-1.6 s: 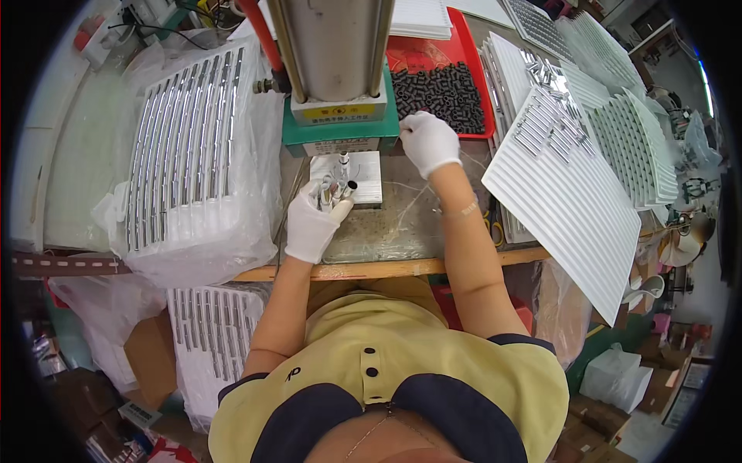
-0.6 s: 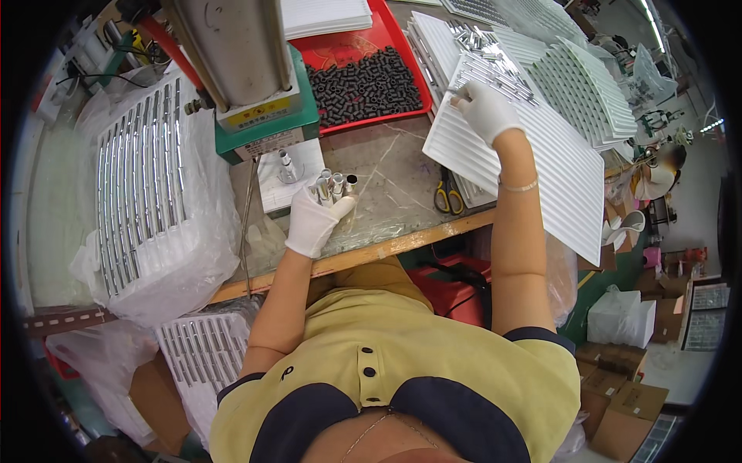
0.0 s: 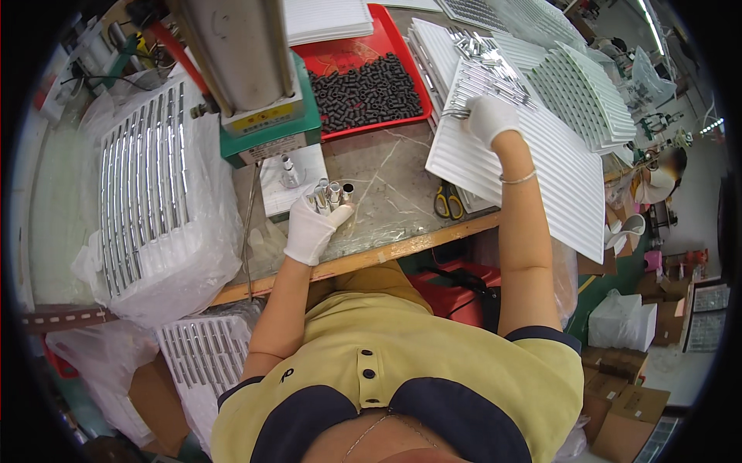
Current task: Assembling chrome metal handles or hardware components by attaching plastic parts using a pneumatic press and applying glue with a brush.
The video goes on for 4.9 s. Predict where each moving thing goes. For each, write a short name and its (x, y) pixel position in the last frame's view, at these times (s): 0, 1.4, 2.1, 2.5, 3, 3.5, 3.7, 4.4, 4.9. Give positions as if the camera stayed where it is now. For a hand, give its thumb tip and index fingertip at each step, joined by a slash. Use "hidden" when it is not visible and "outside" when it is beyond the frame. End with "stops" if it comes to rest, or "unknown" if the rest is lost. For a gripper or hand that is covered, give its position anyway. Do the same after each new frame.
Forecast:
metal tweezers: (457, 112) (302, 167) (349, 175) (349, 183) (364, 164) (380, 167) (380, 164) (377, 164) (373, 167)
bunch of chrome tubes: (332, 196) (248, 184) (304, 218) (332, 248) (210, 394) (200, 391) (195, 394) (184, 395) (190, 394)
short chrome sleeve: (470, 104) (294, 161) (323, 199) hidden hidden hidden hidden hidden hidden
left hand: (350, 208)/(342, 199) (270, 191)/(262, 183) (327, 225)/(314, 219) (352, 252)/(350, 255) (224, 394)/(216, 390) (216, 399)/(201, 393) (211, 399)/(195, 395) (178, 388)/(177, 397) (191, 388)/(187, 394)
right hand: (469, 120)/(473, 117) (296, 180)/(304, 158) (359, 170)/(342, 168) (356, 165)/(334, 177) (368, 159)/(341, 169) (381, 161)/(361, 163) (381, 160)/(361, 163) (381, 162)/(359, 167) (376, 162)/(355, 167)

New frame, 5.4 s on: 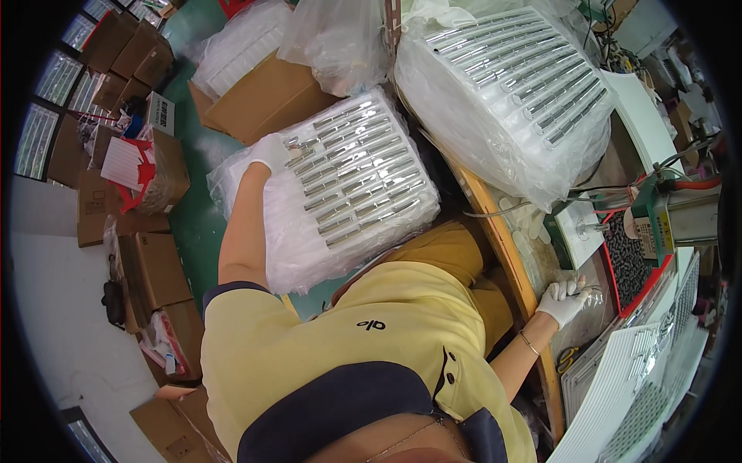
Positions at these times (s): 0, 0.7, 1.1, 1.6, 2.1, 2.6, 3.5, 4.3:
metal tweezers: (589, 288) (589, 289) (587, 288) (586, 286) (587, 284) (587, 279) (566, 278) (607, 252)
bunch of chrome tubes: (292, 152) (275, 141) (268, 159) (282, 186) (313, 203) (313, 241) hidden hidden
left hand: (294, 154)/(285, 150) (285, 131)/(288, 124) (281, 144)/(282, 136) (293, 176)/(294, 165) (319, 198)/(312, 185) (317, 246)/(313, 230) (361, 208)/(364, 189) (535, 143)/(536, 127)
right hand: (592, 290)/(584, 275) (591, 290)/(583, 278) (591, 289)/(583, 276) (590, 287)/(582, 274) (590, 285)/(582, 274) (591, 281)/(584, 270) (579, 273)/(574, 266) (608, 254)/(604, 260)

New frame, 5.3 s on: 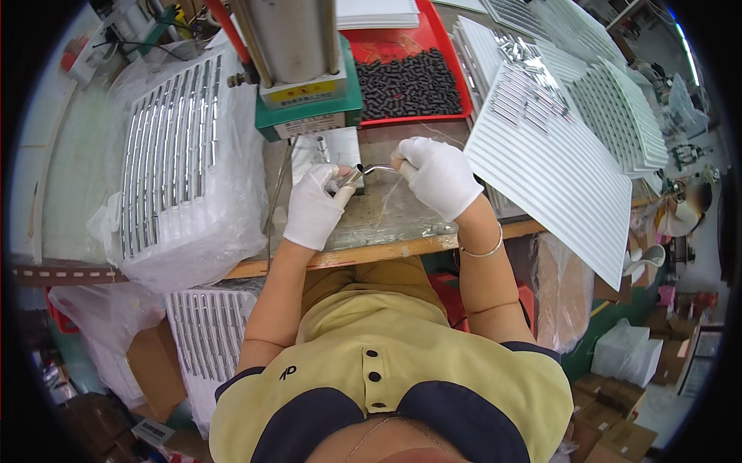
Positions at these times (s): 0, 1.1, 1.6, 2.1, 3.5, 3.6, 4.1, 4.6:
metal tweezers: (380, 168) (501, 109) (376, 172) (365, 146) (391, 162) (394, 161) (407, 120) (379, 112)
bunch of chrome tubes: (351, 178) (356, 182) (355, 188) (312, 162) (363, 225) (363, 225) (138, 235) (172, 248)
short chrome sleeve: hidden (507, 110) (369, 160) (347, 145) hidden hidden hidden hidden
left hand: (351, 189)/(347, 174) (357, 196)/(351, 179) (358, 201)/(352, 185) (329, 166)/(311, 149) (368, 228)/(367, 233) (370, 231)/(367, 235) (151, 236)/(144, 228) (177, 248)/(180, 243)
right hand: (402, 163)/(403, 163) (510, 122)/(512, 118) (373, 169)/(377, 155) (347, 158)/(352, 144) (407, 152)/(376, 168) (405, 153)/(377, 171) (407, 125)/(410, 120) (379, 113)/(383, 111)

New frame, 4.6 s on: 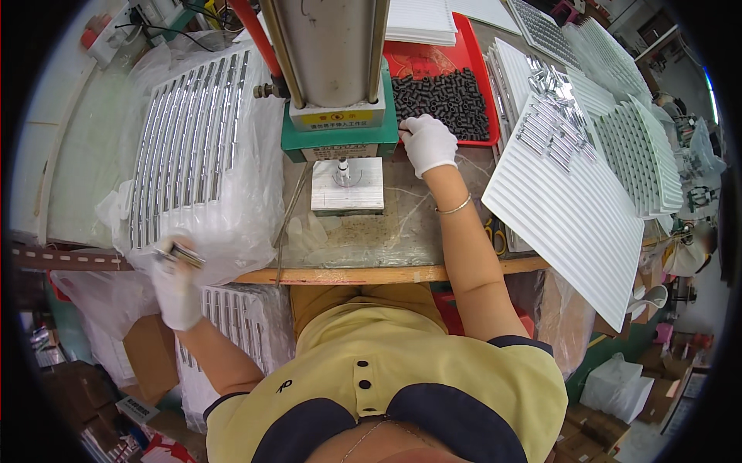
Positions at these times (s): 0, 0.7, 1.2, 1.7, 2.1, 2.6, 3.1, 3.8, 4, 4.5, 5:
metal tweezers: (405, 130) (391, 182) (536, 130) (537, 133) (392, 202) (364, 166) (356, 168) (380, 211) (379, 209) (411, 193) (441, 148)
bunch of chrome tubes: (182, 252) (348, 198) (371, 207) (372, 205) (353, 205) (333, 163) (299, 195) (344, 222) (344, 221) (374, 234) (162, 255)
short chrome sleeve: hidden hidden hidden (530, 121) (380, 190) (353, 159) (349, 154) hidden hidden hidden hidden
left hand: (187, 254)/(190, 246) (361, 204)/(355, 193) (383, 221)/(378, 210) (384, 214)/(380, 203) (373, 216)/(366, 204) (335, 170)/(327, 152) (312, 204)/(311, 194) (359, 230)/(343, 227) (362, 227)/(341, 224) (387, 245)/(383, 241) (168, 250)/(163, 226)
right hand: (405, 131)/(409, 129) (403, 183)/(403, 178) (536, 137)/(538, 136) (527, 146)/(531, 144) (378, 207)/(384, 193) (357, 172)/(361, 157) (349, 179)/(360, 154) (359, 217)/(370, 212) (357, 212)/(371, 210) (429, 178)/(401, 195) (446, 148)/(438, 146)

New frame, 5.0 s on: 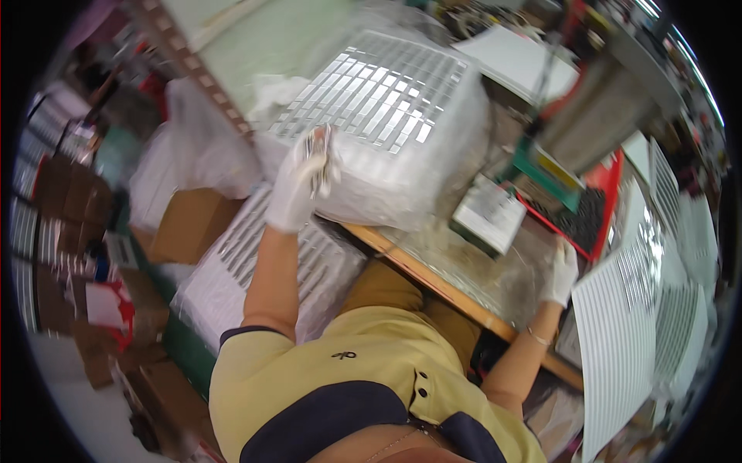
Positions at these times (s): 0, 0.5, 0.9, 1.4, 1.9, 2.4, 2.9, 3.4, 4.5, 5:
metal tweezers: (561, 241) (563, 237) (553, 224) (550, 218) (546, 218) (526, 239) (614, 245) (633, 263) (520, 226) (502, 220)
bunch of chrome tubes: (319, 156) (309, 133) (416, 227) (472, 244) (466, 246) (483, 227) (492, 245) (494, 245) (485, 201) (458, 201)
short chrome sleeve: hidden hidden hidden hidden hidden hidden hidden (634, 258) (516, 219) (503, 204)
left hand: (333, 156)/(336, 137) (319, 140)/(307, 131) (432, 242)/(430, 231) (476, 258)/(476, 247) (472, 260)/(473, 251) (487, 241)/(486, 229) (498, 260)/(499, 248) (497, 258)/(498, 247) (497, 220)/(489, 204) (465, 213)/(461, 216)
right hand: (565, 243)/(559, 238) (564, 239)/(566, 235) (553, 225)/(556, 230) (556, 226)/(555, 225) (552, 224)/(553, 225) (532, 244)/(532, 241) (603, 263)/(612, 264) (627, 266)/(631, 267) (504, 227)/(513, 222) (491, 222)/(508, 211)

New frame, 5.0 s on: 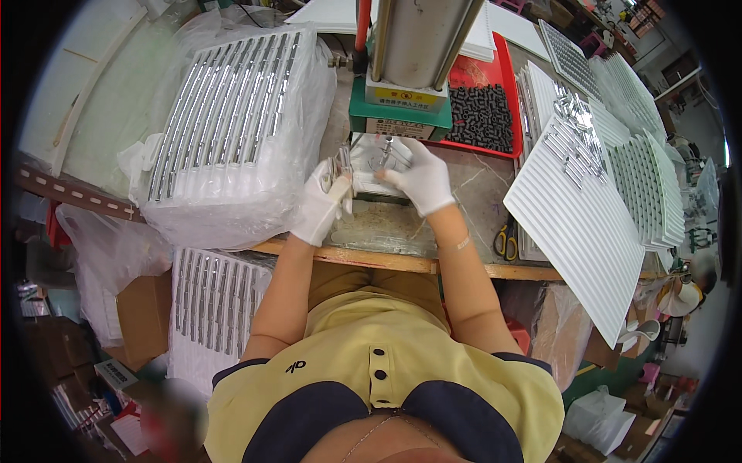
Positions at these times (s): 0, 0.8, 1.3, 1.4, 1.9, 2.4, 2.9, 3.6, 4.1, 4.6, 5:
metal tweezers: (394, 163) (440, 191) (480, 145) (472, 151) (439, 123) (419, 118) (425, 165) (553, 132) (498, 164) (424, 188) (402, 148)
bunch of chrome tubes: (337, 169) (392, 220) (253, 229) (165, 195) (151, 189) (358, 211) (377, 178) (403, 191) (398, 189) (383, 192) (372, 145)
short chrome sleeve: (387, 147) (408, 208) hidden hidden hidden hidden hidden hidden hidden hidden hidden
short chrome sleeve: hidden hidden hidden hidden hidden hidden hidden hidden (487, 169) (408, 178) (389, 147)
left hand: (350, 177)/(349, 181) (401, 223)/(400, 228) (277, 233)/(268, 203) (192, 200)/(178, 181) (165, 194)/(160, 186) (374, 228)/(373, 217) (390, 189)/(379, 175) (416, 206)/(406, 192) (415, 203)/(403, 187) (405, 206)/(392, 193) (384, 162)/(368, 144)
right hand: (382, 172)/(397, 151) (458, 168)/(426, 167) (478, 157)/(464, 161) (472, 154)/(471, 151) (447, 125)/(450, 132) (424, 122)/(433, 122) (434, 167)/(434, 163) (548, 145)/(553, 145) (500, 161)/(508, 154) (408, 196)/(413, 180) (392, 159)/(398, 148)

